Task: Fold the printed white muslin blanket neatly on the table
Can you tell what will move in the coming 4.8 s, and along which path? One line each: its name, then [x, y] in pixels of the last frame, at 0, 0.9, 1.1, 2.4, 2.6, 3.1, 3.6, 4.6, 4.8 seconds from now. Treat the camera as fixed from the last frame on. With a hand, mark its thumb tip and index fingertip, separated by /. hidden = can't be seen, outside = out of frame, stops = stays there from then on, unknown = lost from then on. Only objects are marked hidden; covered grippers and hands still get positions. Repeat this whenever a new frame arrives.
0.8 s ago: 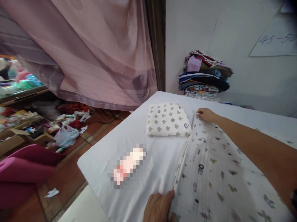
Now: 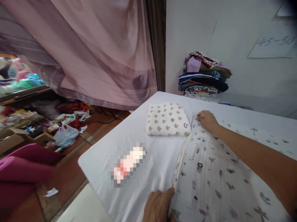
white muslin blanket with small mixed prints: [220, 176] [236, 191] [234, 190] [220, 170] [220, 170] [222, 175] [221, 171] stops
folded white cloth with green motifs: [168, 119] [167, 119] [167, 119] [156, 122] stops
left hand: [168, 207]/[169, 191] [169, 212]/[174, 191] [169, 213]/[174, 192] [168, 209]/[172, 190] [169, 209]/[173, 190] [178, 220]/[180, 200] [172, 211]/[173, 193] stops
right hand: [198, 117]/[196, 117] [181, 126]/[183, 116] [178, 123]/[180, 113] [197, 116]/[195, 115] [197, 115]/[195, 114] [201, 117]/[200, 114] [198, 116]/[195, 114] [194, 115]/[195, 117] [194, 116]/[194, 118]

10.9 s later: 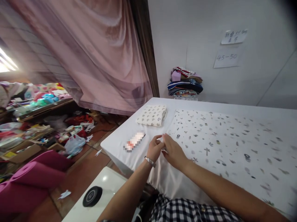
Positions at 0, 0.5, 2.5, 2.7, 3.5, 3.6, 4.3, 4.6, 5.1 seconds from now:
white muslin blanket with small mixed prints: [225, 142] [218, 136] [223, 137] [223, 132] [220, 127] stops
left hand: [164, 144]/[163, 137] [163, 144]/[162, 134] [180, 96]/[178, 96] [187, 94]/[181, 93] [192, 143]/[191, 135] [201, 149]/[202, 140] [232, 159]/[235, 158] [232, 159]/[236, 158] [222, 158]/[229, 158]
right hand: [164, 149]/[162, 135] [167, 154]/[163, 140] [271, 102]/[280, 106] [268, 101]/[280, 104] outside outside outside outside outside

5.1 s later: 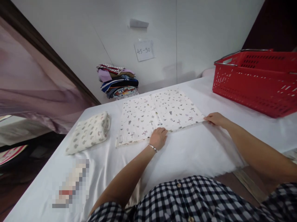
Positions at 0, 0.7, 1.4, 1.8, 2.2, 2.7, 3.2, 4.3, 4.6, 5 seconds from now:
left hand: [165, 136]/[169, 133] [127, 149]/[130, 141] [135, 145]/[137, 140] [146, 140]/[147, 139] [146, 138]/[147, 139] [146, 139]/[147, 141] [147, 140]/[147, 140] [145, 139]/[147, 140] [146, 139]/[147, 140] [147, 141]/[146, 140]

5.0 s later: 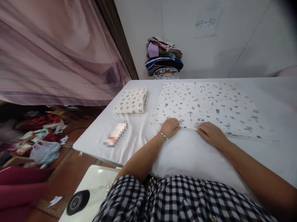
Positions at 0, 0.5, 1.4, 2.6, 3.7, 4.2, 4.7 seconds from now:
white muslin blanket with small mixed prints: [207, 106] [202, 105] [199, 104] [198, 110] [216, 120] [212, 97] [209, 80]
left hand: [180, 128]/[179, 127] [180, 127]/[178, 127] [156, 119]/[153, 119] [153, 110]/[154, 113] [139, 95]/[141, 94] unknown
right hand: [199, 131]/[198, 131] [198, 133]/[196, 131] [186, 136]/[183, 126] [164, 134]/[155, 128] unknown

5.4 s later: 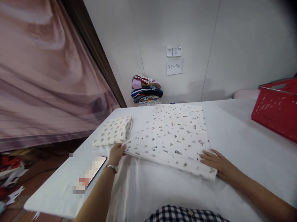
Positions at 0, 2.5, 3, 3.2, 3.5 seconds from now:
left hand: [126, 145]/[125, 146] [160, 153]/[161, 145] [168, 163]/[170, 155] [175, 172]/[174, 161] [182, 179]/[183, 168]
right hand: [211, 169]/[200, 161] [200, 104]/[202, 103] [202, 111]/[207, 107] [202, 116]/[207, 111] unknown

